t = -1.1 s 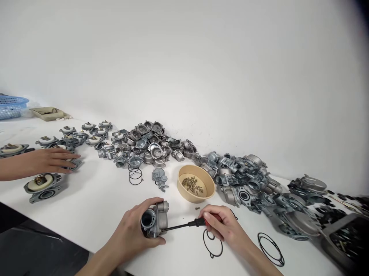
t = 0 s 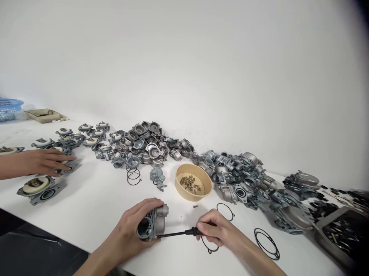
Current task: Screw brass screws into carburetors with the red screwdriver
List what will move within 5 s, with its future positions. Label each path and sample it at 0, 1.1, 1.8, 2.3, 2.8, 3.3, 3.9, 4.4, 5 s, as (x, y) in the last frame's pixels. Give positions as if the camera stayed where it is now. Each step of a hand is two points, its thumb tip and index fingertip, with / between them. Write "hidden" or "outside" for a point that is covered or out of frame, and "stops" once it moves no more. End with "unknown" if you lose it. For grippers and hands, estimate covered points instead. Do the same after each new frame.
silver metal carburetor: (153, 222) (152, 223) (149, 219) (143, 209) (146, 209) (150, 217) (153, 220) (154, 218) (152, 215)
red-handled screwdriver: (193, 232) (194, 236) (199, 225) (195, 208) (195, 208) (196, 207) (198, 211) (202, 213) (198, 215)
left hand: (157, 233)/(163, 206) (153, 239)/(157, 201) (156, 237)/(155, 195) (143, 203)/(145, 189) (153, 219)/(149, 192) (156, 237)/(155, 196) (161, 236)/(158, 200) (152, 233)/(154, 200) (153, 235)/(150, 196)
right hand: (195, 222)/(203, 243) (199, 238)/(201, 244) (200, 227)/(195, 227) (199, 211)/(193, 208) (199, 210)/(194, 207) (199, 209)/(194, 207) (200, 212)/(196, 212) (208, 216)/(205, 219) (205, 218)/(201, 220)

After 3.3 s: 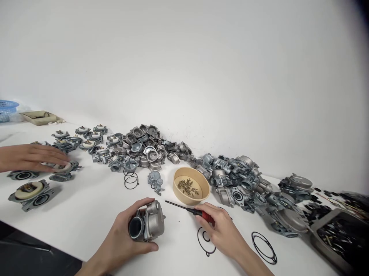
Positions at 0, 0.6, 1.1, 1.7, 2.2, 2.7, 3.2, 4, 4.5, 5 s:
silver metal carburetor: (147, 222) (151, 225) (151, 223) (149, 220) (149, 218) (149, 217) (150, 216) (150, 217) (150, 215) (149, 213)
red-handled screwdriver: (194, 211) (196, 215) (200, 217) (196, 220) (192, 223) (193, 228) (192, 227) (193, 221) stops
left hand: (153, 243)/(152, 200) (158, 241)/(155, 204) (149, 239)/(152, 204) (150, 241)/(148, 200) (149, 233)/(149, 194) (153, 225)/(153, 192) (151, 226)/(152, 195) (150, 228)/(154, 201) (147, 215)/(152, 197) (146, 211)/(150, 195)
right hand: (196, 213)/(192, 211) (198, 217)/(194, 216) (206, 221)/(203, 224) (203, 223)/(198, 225) (195, 227)/(189, 226) (197, 230)/(190, 228) (197, 229)/(189, 226) (197, 224)/(189, 219) (198, 224)/(190, 218) (196, 226)/(190, 217)

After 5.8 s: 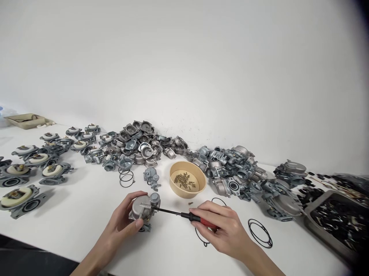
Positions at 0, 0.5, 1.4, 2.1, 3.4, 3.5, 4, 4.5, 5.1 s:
red-handled screwdriver: (189, 216) (189, 220) (187, 222) (188, 222) (191, 225) (190, 224) (188, 223) (189, 230) (190, 225)
right hand: (196, 219)/(188, 213) (199, 223)/(193, 217) (201, 223)/(194, 222) (202, 224)/(194, 221) (203, 227)/(197, 224) (202, 227)/(196, 222) (201, 225)/(194, 222) (198, 232)/(192, 238) (201, 227)/(195, 223)

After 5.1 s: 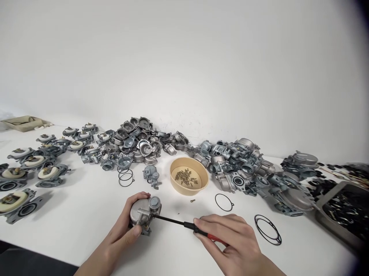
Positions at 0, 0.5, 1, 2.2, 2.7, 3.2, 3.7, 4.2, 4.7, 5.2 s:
red-handled screwdriver: (191, 226) (192, 223) (198, 212) (190, 213) (193, 214) (191, 219) (191, 220) (195, 214) (195, 210) (191, 212)
left hand: (138, 217)/(146, 196) (137, 215)/(144, 195) (133, 209)/(141, 193) (132, 199)/(137, 189) (139, 207)/(136, 187) (136, 208)/(136, 186) (138, 210)/(136, 187) (141, 210)/(137, 187) (141, 215)/(139, 188) (149, 218)/(143, 192)
right hand: (203, 228)/(196, 225) (196, 226)/(192, 223) (202, 217)/(199, 214) (193, 219)/(189, 213) (197, 218)/(194, 216) (200, 225)/(198, 222) (199, 225)/(196, 224) (203, 216)/(199, 217) (206, 215)/(200, 214) (196, 212)/(196, 212)

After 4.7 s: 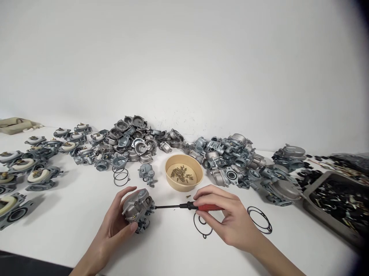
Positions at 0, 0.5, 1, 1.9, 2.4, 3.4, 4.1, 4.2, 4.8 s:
silver metal carburetor: (138, 210) (142, 211) (147, 213) (157, 235) (150, 220) (141, 205) (138, 207) (139, 207) (141, 209)
red-handled screwdriver: (189, 205) (186, 207) (182, 210) (183, 214) (184, 207) (189, 198) (187, 205) (186, 205) (187, 202)
left hand: (135, 213)/(134, 187) (144, 215)/(138, 191) (146, 221)/(141, 195) (154, 246)/(149, 204) (150, 235)/(143, 194) (146, 213)/(141, 195) (135, 209)/(136, 190) (136, 209)/(136, 190) (144, 217)/(135, 190)
right hand: (200, 209)/(193, 208) (190, 207)/(190, 207) (187, 216)/(186, 213) (186, 217)/(185, 217) (188, 211)/(186, 209) (193, 199)/(192, 199) (193, 206)/(191, 207) (193, 206)/(191, 207) (194, 203)/(195, 200)

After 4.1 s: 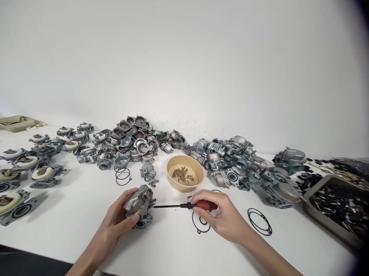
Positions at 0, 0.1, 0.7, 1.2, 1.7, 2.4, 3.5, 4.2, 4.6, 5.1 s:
silver metal carburetor: (140, 206) (141, 206) (143, 209) (148, 212) (145, 207) stops
red-handled screwdriver: (188, 205) (187, 205) (189, 202) (189, 203) (190, 199) (209, 187) (206, 193) (208, 190) (221, 183) (224, 181)
left hand: (138, 208)/(138, 189) (138, 208)/(138, 189) (147, 217)/(137, 189) (149, 219)/(143, 199) (145, 213)/(138, 196) (143, 210)/(136, 195) stops
right hand: (195, 206)/(192, 208) (194, 206)/(192, 208) (196, 203)/(197, 201) (192, 201)/(193, 200) (195, 199)/(196, 197) (216, 185)/(218, 188) (215, 193)/(212, 196) (216, 189)/(215, 193) (227, 181)/(230, 185) unknown

